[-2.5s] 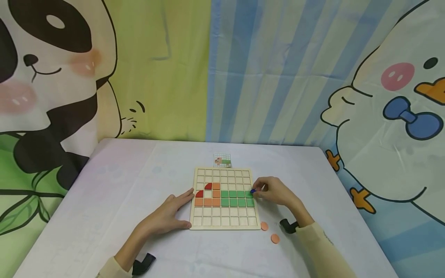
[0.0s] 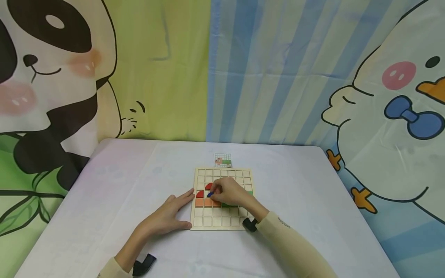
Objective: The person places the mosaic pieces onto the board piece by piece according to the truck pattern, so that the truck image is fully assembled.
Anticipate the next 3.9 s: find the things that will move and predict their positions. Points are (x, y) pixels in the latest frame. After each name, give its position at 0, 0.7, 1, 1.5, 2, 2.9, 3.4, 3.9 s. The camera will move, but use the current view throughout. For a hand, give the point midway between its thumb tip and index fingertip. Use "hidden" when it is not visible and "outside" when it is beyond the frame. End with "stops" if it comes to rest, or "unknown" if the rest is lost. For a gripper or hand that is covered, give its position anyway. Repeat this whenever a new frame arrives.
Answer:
right hand: (209, 198) (209, 198) (213, 197) (237, 197) (254, 210) (265, 230) stops

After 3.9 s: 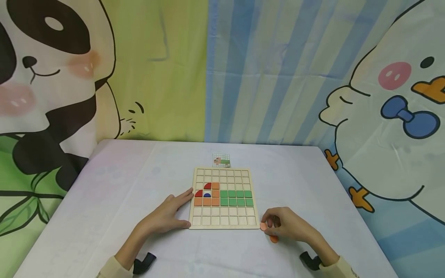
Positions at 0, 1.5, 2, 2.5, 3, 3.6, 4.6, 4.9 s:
orange round mosaic piece: (264, 226) (257, 217) (251, 212) (246, 210) (244, 210) stops
right hand: (262, 230) (255, 221) (251, 216) (244, 213) (242, 213) (241, 214) (265, 229) (269, 236)

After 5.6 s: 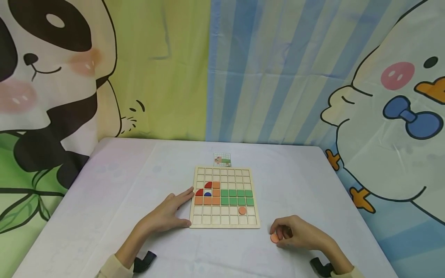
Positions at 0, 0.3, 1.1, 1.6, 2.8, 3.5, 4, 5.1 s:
orange round mosaic piece: (275, 238) (275, 238) (273, 236) (266, 228) (247, 214) (232, 210) (221, 209) (208, 210)
right hand: (272, 242) (272, 242) (270, 240) (264, 233) (246, 218) (230, 214) (219, 212) (206, 212)

